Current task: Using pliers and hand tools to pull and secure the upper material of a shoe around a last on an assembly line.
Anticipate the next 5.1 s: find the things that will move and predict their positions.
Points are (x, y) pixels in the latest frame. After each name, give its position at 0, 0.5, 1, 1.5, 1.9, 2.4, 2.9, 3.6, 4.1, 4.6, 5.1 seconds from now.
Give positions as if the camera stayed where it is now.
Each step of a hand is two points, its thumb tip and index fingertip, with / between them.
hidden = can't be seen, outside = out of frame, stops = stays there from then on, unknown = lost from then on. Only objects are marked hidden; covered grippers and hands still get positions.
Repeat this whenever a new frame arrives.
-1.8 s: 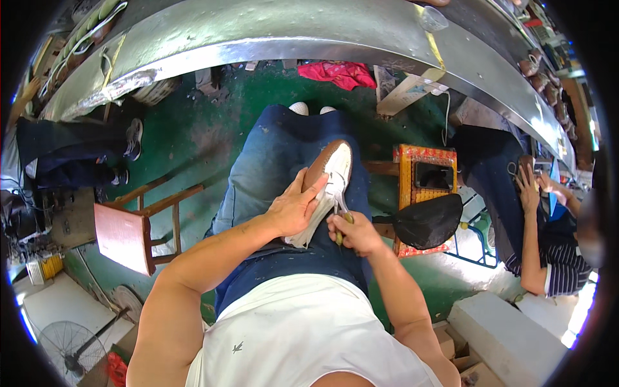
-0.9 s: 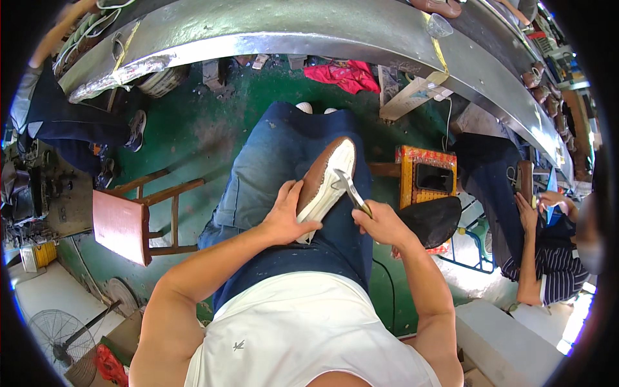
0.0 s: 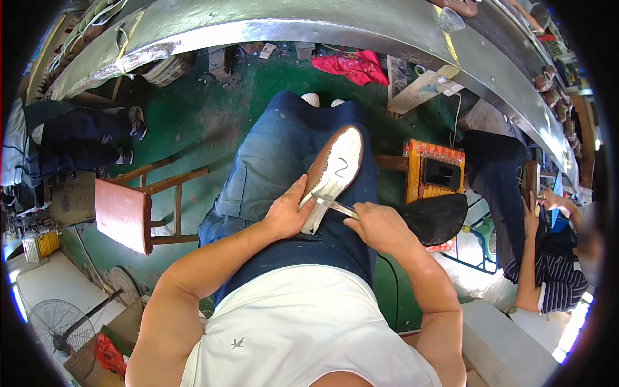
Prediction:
metal lasting pliers: (338, 207) (342, 218) (363, 200) (341, 212) (498, 109) (498, 72) (500, 79) (499, 83) (492, 73) (500, 70) (397, 151)
brown loafer on a last: (333, 177) (338, 179) (336, 182) (339, 179) (372, 100) outside outside stops
brown loafer on a last: hidden hidden hidden hidden outside outside outside outside outside outside (256, 12)
left hand: (313, 202)/(302, 175) (319, 209)/(307, 174) (328, 196)/(311, 166) (320, 219)/(312, 166) (333, 138)/(336, 90) outside outside outside outside (228, 20)/outside outside
right hand: (347, 223)/(359, 217) (353, 235)/(361, 227) (367, 222)/(369, 226) (350, 225)/(359, 223) (494, 117)/(499, 113) (499, 81)/(508, 83) (501, 90)/(511, 88) (499, 91)/(509, 88) (494, 85)/(504, 83) (497, 80)/(507, 80) (392, 169)/(385, 161)

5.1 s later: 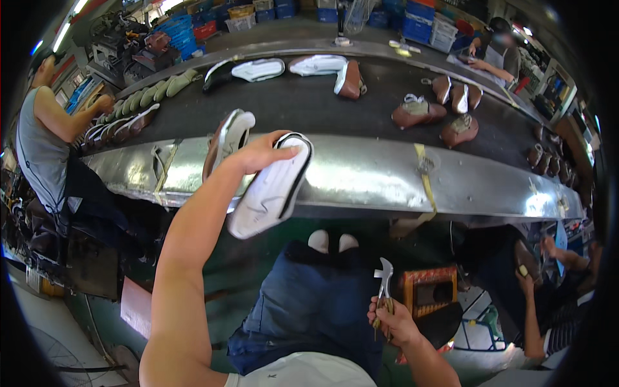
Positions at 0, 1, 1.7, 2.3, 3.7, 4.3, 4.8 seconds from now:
metal lasting pliers: (384, 293) (343, 308) (338, 301) (349, 306) (344, 326) (360, 315) (360, 297)
brown loafer on a last: (271, 186) (317, 315) (314, 308) (319, 305) (338, 305) stops
left hand: (301, 155)/(296, 140) (314, 293)/(318, 275) (311, 283)/(312, 265) (305, 313)/(305, 293) (315, 303)/(317, 296) (331, 316)/(339, 298) (333, 322)/(342, 299)
right hand: (379, 308)/(375, 301) (341, 324)/(342, 323) (339, 321)/(344, 320) (338, 325)/(341, 320) (356, 341)/(356, 322) (365, 329)/(369, 323) (360, 307)/(370, 306)

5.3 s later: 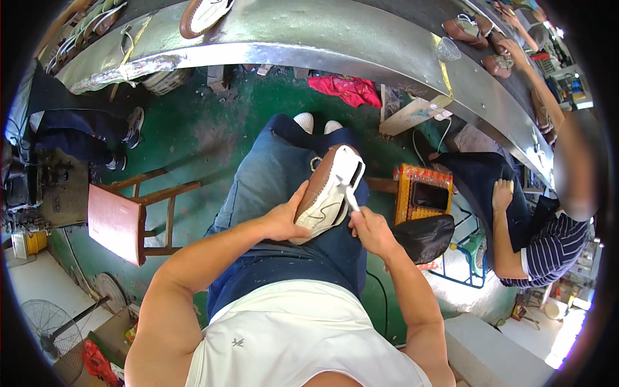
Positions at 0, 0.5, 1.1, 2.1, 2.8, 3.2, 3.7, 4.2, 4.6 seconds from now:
metal lasting pliers: (351, 199) (379, 224) (348, 215) (343, 211) (351, 203) (338, 219) (353, 210) (346, 203) (342, 203)
left hand: (310, 228)/(304, 186) (367, 173)/(355, 139) (314, 216)/(316, 210) (319, 201)/(315, 171) (322, 206)/(308, 174) (310, 234)/(302, 192) (329, 174)/(332, 173) (324, 162)/(337, 179) (322, 164)/(336, 181)
right hand: (352, 216)/(355, 222) (371, 237)/(368, 230) (358, 237)/(363, 224) (339, 229)/(339, 224) (352, 219)/(349, 220) (339, 233)/(344, 228) (357, 217)/(346, 220) (345, 216)/(339, 217) (332, 219)/(330, 224)

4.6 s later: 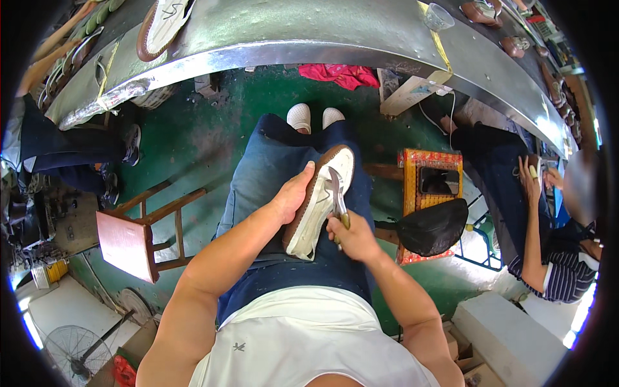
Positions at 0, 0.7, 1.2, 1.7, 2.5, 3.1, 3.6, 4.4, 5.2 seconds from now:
metal lasting pliers: (339, 201) (345, 196) (348, 206) (353, 215) (346, 181) (343, 187) (358, 196) (357, 232) (355, 231)
brown loafer on a last: (319, 201) (317, 205) (320, 205) (327, 207) (324, 213) (315, 212) (311, 219) (288, 220) (289, 224)
left hand: (312, 163)/(331, 178) (314, 178)/(320, 172) (326, 181)/(325, 170) (334, 186)/(327, 176) (335, 184)/(328, 179) (326, 198)/(322, 179) (324, 198)/(325, 178) (264, 188)/(301, 179) (266, 169)/(314, 167)
right hand: (331, 219)/(330, 225) (352, 215)/(353, 203) (357, 230)/(359, 218) (353, 233)/(355, 226) (360, 192)/(360, 204) (349, 207)/(354, 214) (356, 215)/(351, 223) (357, 248)/(363, 244) (301, 244)/(319, 246)

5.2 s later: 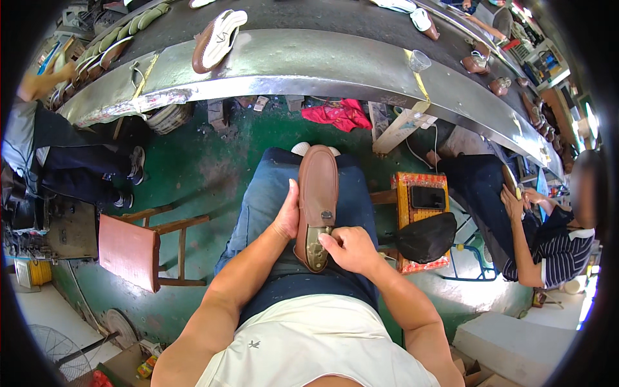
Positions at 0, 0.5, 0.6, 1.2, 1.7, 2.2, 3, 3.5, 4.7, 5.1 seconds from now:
metal lasting pliers: (386, 255) (386, 255) (386, 255) (386, 255) (386, 255) (386, 255) (386, 255) (386, 255) (317, 191) (308, 189)
brown loafer on a last: (317, 206) (320, 214) (324, 214) (304, 210) (315, 213) (312, 200) (393, 21) (407, 30) stops
brown loafer on a last: (219, 41) (219, 41) (219, 41) (219, 41) (219, 41) (219, 41) (220, 58) (214, 64) (296, 211) (295, 211)
left hand: (288, 179)/(325, 182) (317, 196)/(323, 192) (321, 196)/(325, 192) (314, 185)/(311, 193) (324, 187)/(312, 192) (302, 168)/(312, 177) (246, 24)/(227, 26) (234, 25)/(236, 19) (291, 184)/(290, 160) (288, 185)/(287, 164)
right hand: (319, 239)/(332, 245) (319, 250)/(333, 255) (322, 252)/(337, 257) (309, 261)/(324, 266) (325, 226)/(337, 234) (328, 255)/(335, 207) (386, 21)/(402, 26) (356, 198)/(366, 189) (323, 215)/(326, 220) (321, 215)/(326, 208)

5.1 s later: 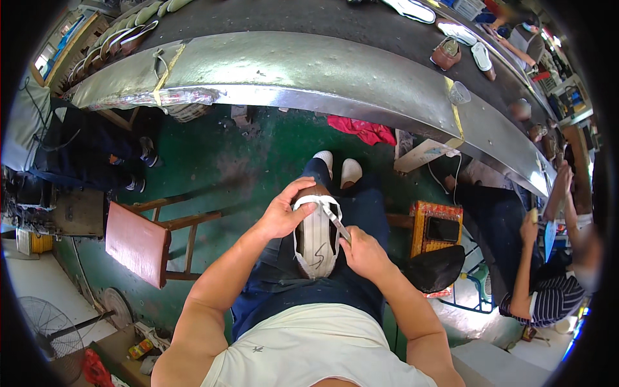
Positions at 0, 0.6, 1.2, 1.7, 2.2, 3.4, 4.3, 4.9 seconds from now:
metal lasting pliers: (338, 223) (344, 209) (369, 238) (360, 254) (357, 255) (376, 239) (362, 241) (395, 252)
brown loafer on a last: (316, 232) (314, 224) (341, 237) (356, 238) (353, 237) (354, 232) (353, 234) (371, 218)
left hand: (314, 206)/(315, 185) (309, 203)/(307, 177) (323, 247)/(337, 218) (337, 266)/(338, 228) (334, 266)/(334, 223) (346, 240)/(357, 220) (336, 244)/(328, 227) (360, 235)/(362, 183)
right hand: (341, 241)/(346, 233) (338, 227)/(350, 225) (362, 254)/(363, 248) (375, 267)/(376, 251) (365, 274)/(370, 267) (380, 257)/(386, 258) (367, 248)/(370, 248) (393, 262)/(387, 264)

